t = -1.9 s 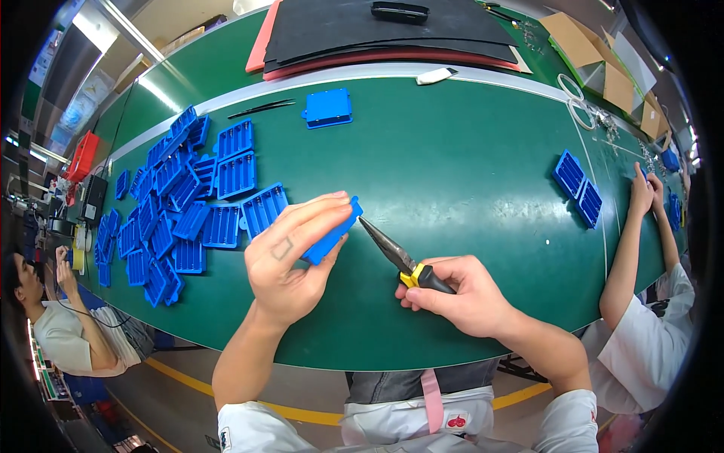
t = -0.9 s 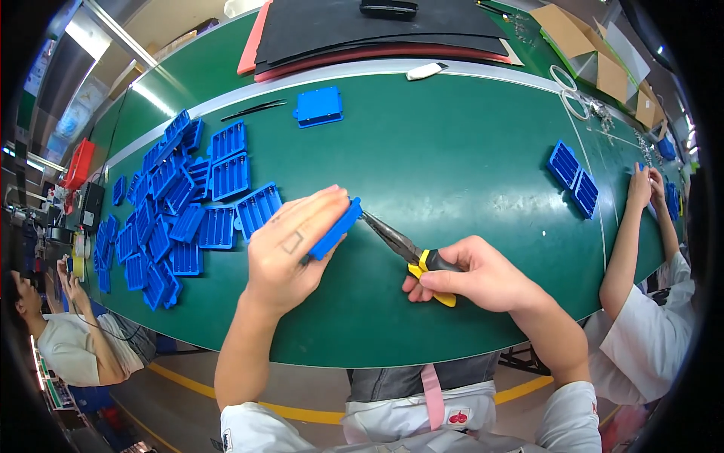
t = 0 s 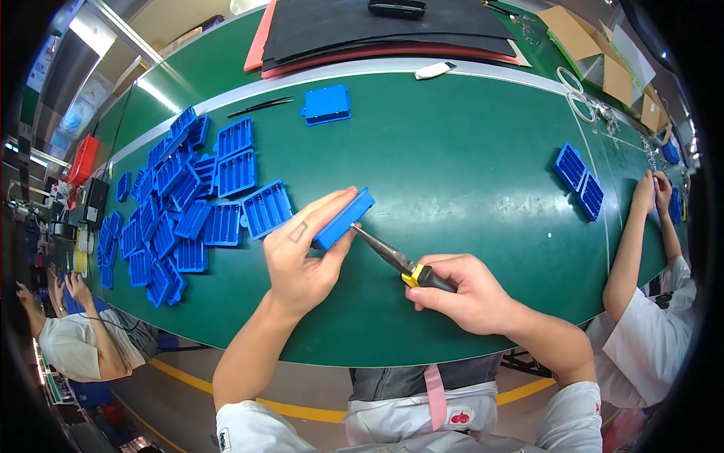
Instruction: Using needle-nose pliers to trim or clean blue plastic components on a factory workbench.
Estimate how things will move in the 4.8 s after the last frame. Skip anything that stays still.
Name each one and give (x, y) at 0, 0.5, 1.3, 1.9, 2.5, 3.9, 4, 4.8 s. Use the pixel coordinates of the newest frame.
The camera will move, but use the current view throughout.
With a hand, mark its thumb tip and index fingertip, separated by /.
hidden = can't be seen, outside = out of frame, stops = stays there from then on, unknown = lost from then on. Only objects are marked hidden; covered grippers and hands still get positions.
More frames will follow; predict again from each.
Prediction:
blue plastic battery holder: (344, 220) (349, 228) (356, 220) (350, 216) (341, 219) (343, 246) (338, 247) (322, 234)
yellow and black needle-nose pliers: (414, 272) (416, 281) (408, 282) (407, 284) (446, 258) (413, 263) (414, 261) (405, 276)
left hand: (352, 227)/(352, 195) (341, 227)/(356, 202) (364, 225)/(358, 194) (358, 222)/(355, 193) (337, 224)/(354, 201) (353, 241)/(358, 204) (357, 241)/(360, 207) (345, 224)/(336, 210)
right hand: (411, 296)/(420, 299) (415, 298)/(425, 314) (408, 307)/(405, 307) (407, 307)/(417, 314) (447, 282)/(448, 289) (414, 286)/(408, 287) (416, 284)/(410, 287) (407, 301)/(398, 294)

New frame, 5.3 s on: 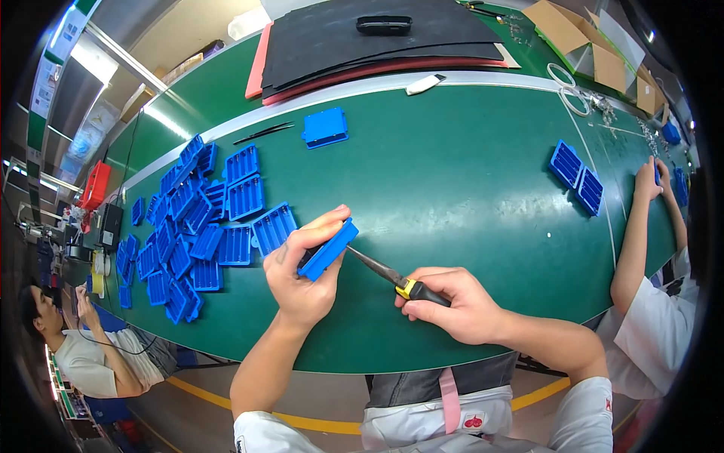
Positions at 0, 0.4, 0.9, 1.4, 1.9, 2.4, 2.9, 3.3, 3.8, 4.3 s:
blue plastic battery holder: (328, 250) (327, 251) (326, 254) (340, 257) (337, 247) (346, 250) (347, 249) (256, 228) (343, 232) (355, 243)
yellow and black needle-nose pliers: (406, 287) (407, 286) (408, 294) (418, 292) (407, 302) (406, 301) (405, 305) (434, 323) (412, 304) (410, 306)
left hand: (349, 241)/(338, 228) (347, 241)/(334, 230) (351, 245)/(338, 234) (347, 243)/(349, 231) (360, 245)/(353, 213) (359, 243)/(358, 214) (366, 245)/(357, 217) (270, 218)/(255, 199) (366, 230)/(355, 199) (375, 240)/(370, 212)
right hand: (407, 309)/(404, 307) (408, 308)/(402, 305) (405, 316)/(421, 317) (418, 310)/(425, 322) (411, 326)/(404, 315) (410, 325)/(404, 315) (406, 328)/(417, 324) (431, 346)/(425, 340) (412, 325)/(404, 320) (407, 328)/(400, 319)

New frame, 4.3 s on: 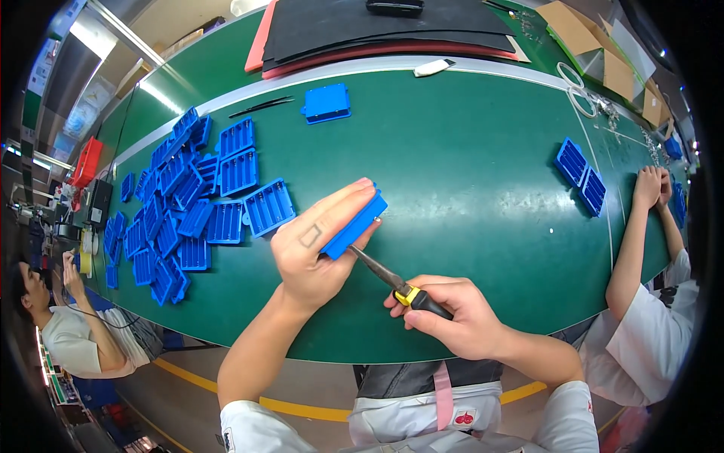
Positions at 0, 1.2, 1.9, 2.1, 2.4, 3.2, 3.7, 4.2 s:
blue plastic battery holder: (354, 223) (344, 230) (345, 232) (347, 234) (352, 228) (353, 233) (370, 294) (459, 404)
yellow and black needle-nose pliers: (408, 294) (399, 302) (398, 303) (399, 303) (403, 300) (456, 271) (468, 241) (468, 241)
left hand: (375, 221)/(373, 191) (364, 227)/(356, 199) (366, 229)/(357, 202) (368, 230)/(359, 203) (364, 223)/(362, 197) (371, 235)/(375, 217) (379, 300)/(382, 284) (461, 429)/(467, 426)
right hand: (404, 317)/(397, 307) (397, 324)/(388, 312) (401, 326)/(392, 320) (401, 325)/(393, 321) (397, 323)/(405, 323) (452, 296)/(461, 283) (456, 299)/(465, 283) (434, 362)/(408, 367)

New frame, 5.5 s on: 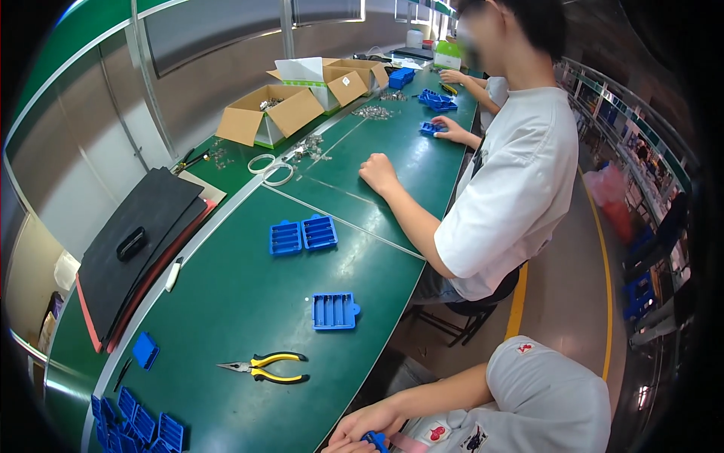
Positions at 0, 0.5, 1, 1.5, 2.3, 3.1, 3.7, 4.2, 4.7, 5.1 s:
blue plastic battery holder: (374, 442) (389, 443) (405, 451) (412, 446) (368, 426) (365, 431) (369, 433) (370, 434) (371, 438) (364, 432)
left hand: outside outside outside outside (364, 442)/(351, 437) (358, 448)/(357, 436) (359, 448)/(364, 439) (353, 440)/(367, 436) (382, 438)/(366, 433) (374, 438)/(340, 436)
right hand: (345, 445)/(330, 451) (357, 446)/(347, 452) outside (378, 452)/outside (373, 427)/(360, 415) (363, 430)/(354, 422) (362, 426)/(358, 422) (368, 424)/(367, 425) (396, 440)/(366, 408) (364, 434)/(353, 421)

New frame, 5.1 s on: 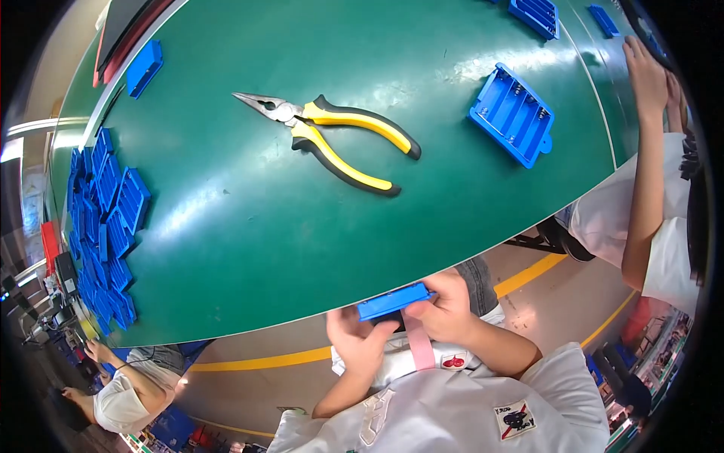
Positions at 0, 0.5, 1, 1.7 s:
blue plastic battery holder: (394, 302) (394, 307) (401, 321) (400, 312)
left hand: (398, 318)/(358, 279) (374, 327)/(364, 272) (377, 347)/(377, 293) (370, 327)/(396, 290)
right hand: (396, 312)/(393, 279) (397, 324)/(388, 281) (402, 327)/(388, 308) (405, 306)/(393, 305)

